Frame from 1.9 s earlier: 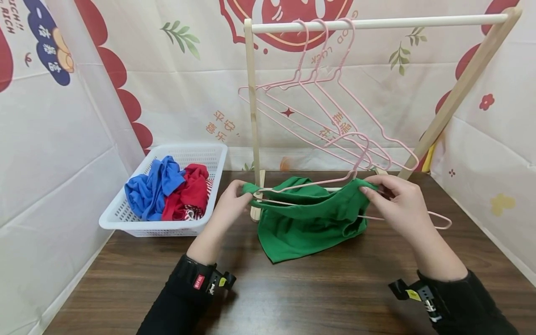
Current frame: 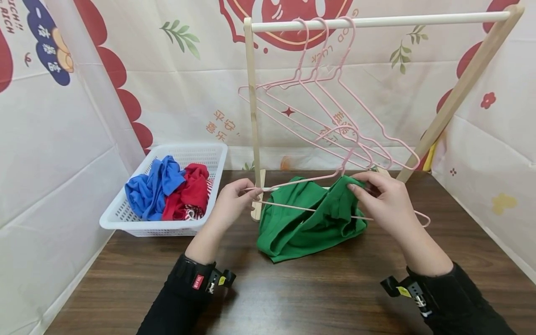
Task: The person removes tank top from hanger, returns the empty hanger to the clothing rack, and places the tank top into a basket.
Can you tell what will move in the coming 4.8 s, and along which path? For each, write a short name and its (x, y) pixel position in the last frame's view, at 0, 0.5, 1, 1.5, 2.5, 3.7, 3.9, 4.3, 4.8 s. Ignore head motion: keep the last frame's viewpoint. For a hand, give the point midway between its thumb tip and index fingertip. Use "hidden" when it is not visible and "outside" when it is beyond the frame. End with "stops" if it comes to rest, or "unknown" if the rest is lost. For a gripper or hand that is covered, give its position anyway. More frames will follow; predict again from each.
pink wire hanger: (339, 192) (334, 191) (327, 188) (320, 182) (306, 173) (294, 169) (289, 168) (281, 161) (285, 163)
left hand: (268, 193) (258, 181) (249, 176) (242, 172) (227, 166) (213, 164) (210, 163) (203, 162) (205, 164)
right hand: (360, 183) (358, 184) (359, 185) (365, 187) (371, 190) (379, 194) (381, 194) (381, 193) (377, 198)

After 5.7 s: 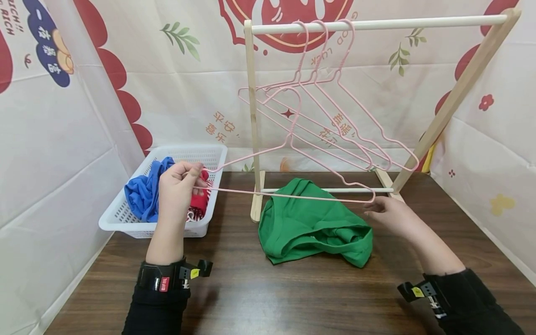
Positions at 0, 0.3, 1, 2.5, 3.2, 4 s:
pink wire hanger: (288, 169) (289, 171) (295, 183) (327, 169) (376, 143) (456, 131)
left hand: (210, 167) (210, 167) (217, 172) (211, 168) (224, 175) (238, 180)
right hand: (373, 210) (376, 206) (383, 190) (395, 203) (450, 191) (499, 187)

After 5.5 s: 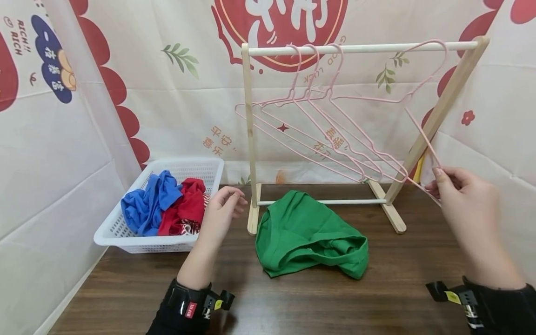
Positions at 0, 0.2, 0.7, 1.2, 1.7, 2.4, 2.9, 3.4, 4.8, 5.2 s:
pink wire hanger: (395, 128) (387, 124) (374, 114) (357, 120) (351, 124) stops
left hand: (250, 194) (252, 194) (259, 195) (265, 199) (268, 204) (268, 203) (271, 203) (282, 210) (300, 249) (292, 259)
right hand: (443, 171) (435, 166) (420, 154) (408, 148) (402, 146) (406, 147) (392, 156) (357, 189) (332, 223) (332, 225)

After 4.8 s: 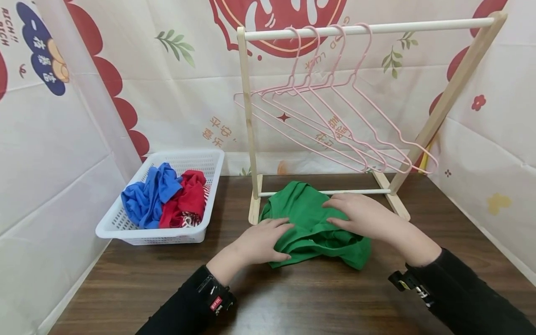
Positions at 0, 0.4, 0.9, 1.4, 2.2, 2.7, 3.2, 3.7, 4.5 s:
green tank top: (312, 226) (311, 226) (312, 225) (311, 228) (276, 220) (284, 226) (285, 228) (285, 228) (285, 232)
left hand: (302, 241) (294, 251) (289, 246) (285, 219) (264, 184) (286, 193) (303, 216) (302, 223) (297, 222)
right hand: (334, 215) (334, 216) (335, 217) (341, 205) (338, 206) (334, 208) (331, 208) (331, 213) (329, 215)

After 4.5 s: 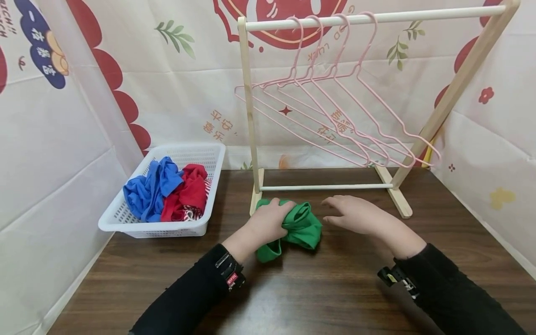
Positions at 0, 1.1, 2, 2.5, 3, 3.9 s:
green tank top: (286, 227) (268, 195) (210, 159) (198, 139) (192, 148) hidden
left hand: (298, 217) (274, 177) (217, 138) (203, 123) (200, 132) unknown
right hand: (331, 210) (329, 208) (318, 202) (312, 202) (311, 203) unknown

